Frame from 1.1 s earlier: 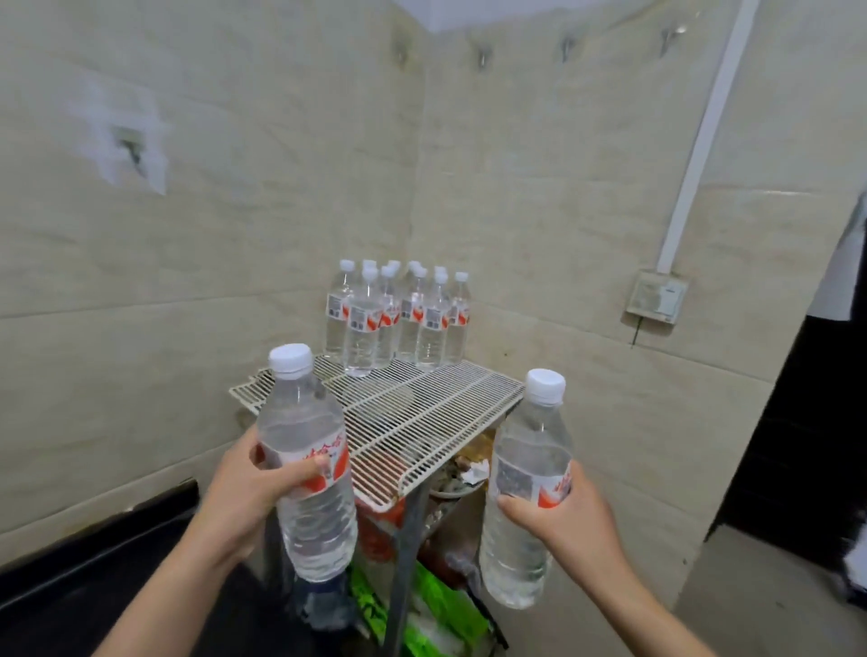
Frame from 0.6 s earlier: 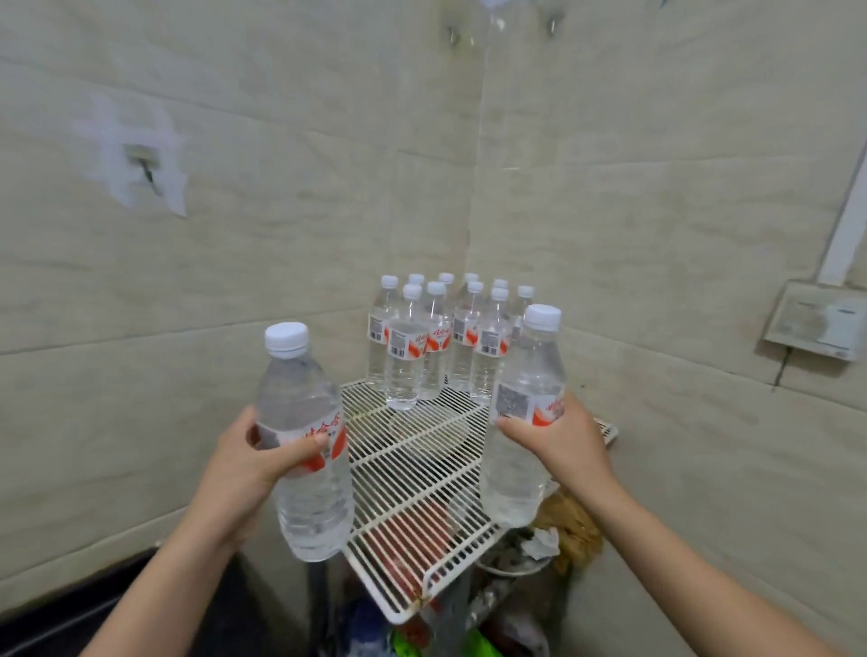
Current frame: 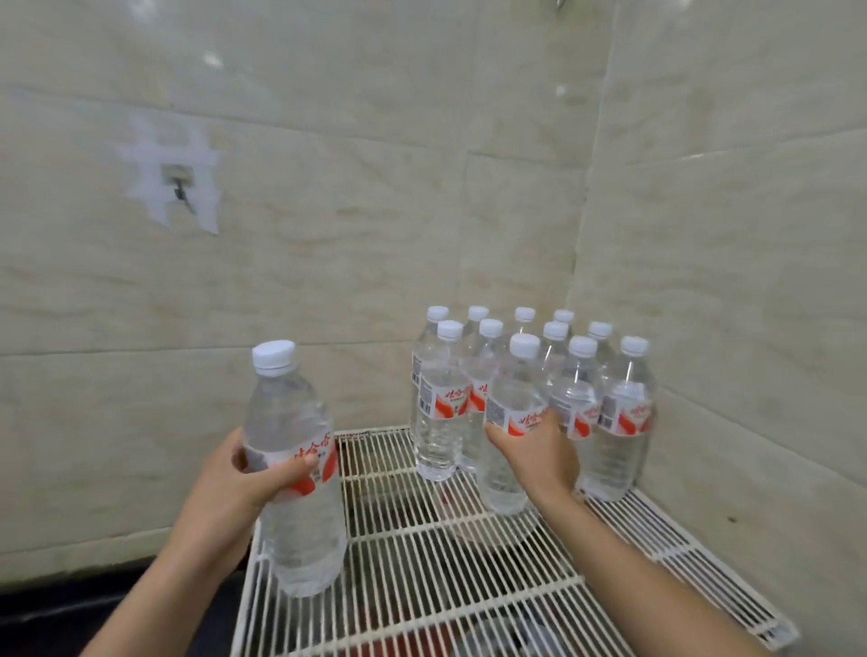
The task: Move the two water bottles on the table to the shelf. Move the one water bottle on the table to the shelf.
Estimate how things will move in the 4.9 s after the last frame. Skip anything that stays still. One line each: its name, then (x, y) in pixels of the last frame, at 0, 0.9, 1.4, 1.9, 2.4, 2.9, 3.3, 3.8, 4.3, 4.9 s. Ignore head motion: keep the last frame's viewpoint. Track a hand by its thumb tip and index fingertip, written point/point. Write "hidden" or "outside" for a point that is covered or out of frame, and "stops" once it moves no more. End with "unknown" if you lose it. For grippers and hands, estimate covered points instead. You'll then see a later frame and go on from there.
clear water bottle with red-and-white label: (294, 471) (462, 434) (465, 428) stops
left hand: (319, 476)/(310, 426) (486, 432)/(468, 401) (486, 431)/(443, 390) (308, 519)/(270, 462) unknown
right hand: (485, 419)/(533, 413) (500, 442)/(545, 394) (515, 454)/(553, 402) (415, 536)/(406, 478) outside unknown

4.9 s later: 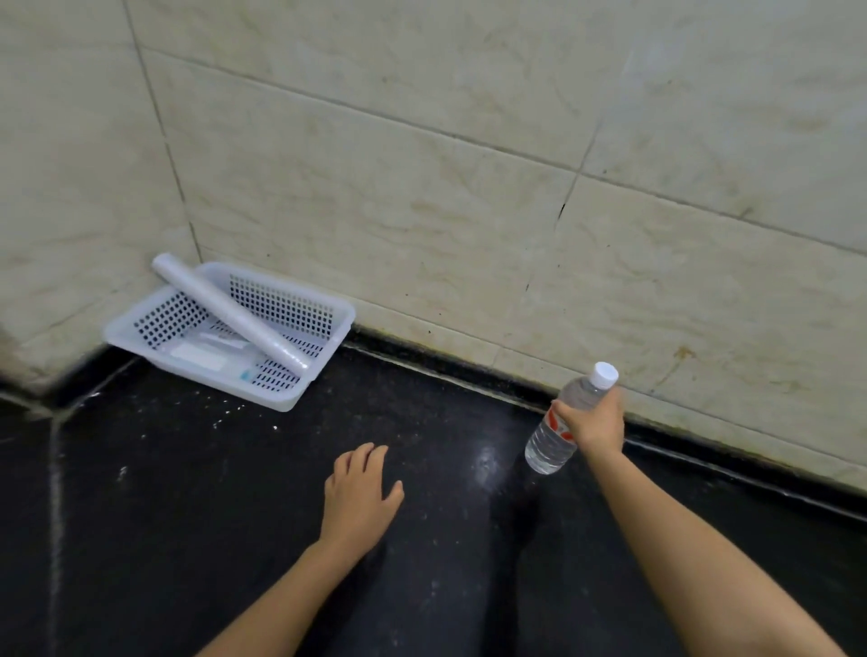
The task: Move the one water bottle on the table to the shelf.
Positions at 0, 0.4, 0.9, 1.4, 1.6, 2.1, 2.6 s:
clear water bottle with red-and-white label: (568, 421) (579, 466) outside hidden hidden hidden hidden
left hand: (400, 472)/(382, 434) (465, 476)/(447, 432) outside unknown
right hand: (553, 402)/(596, 393) (571, 455)/(607, 427) outside unknown

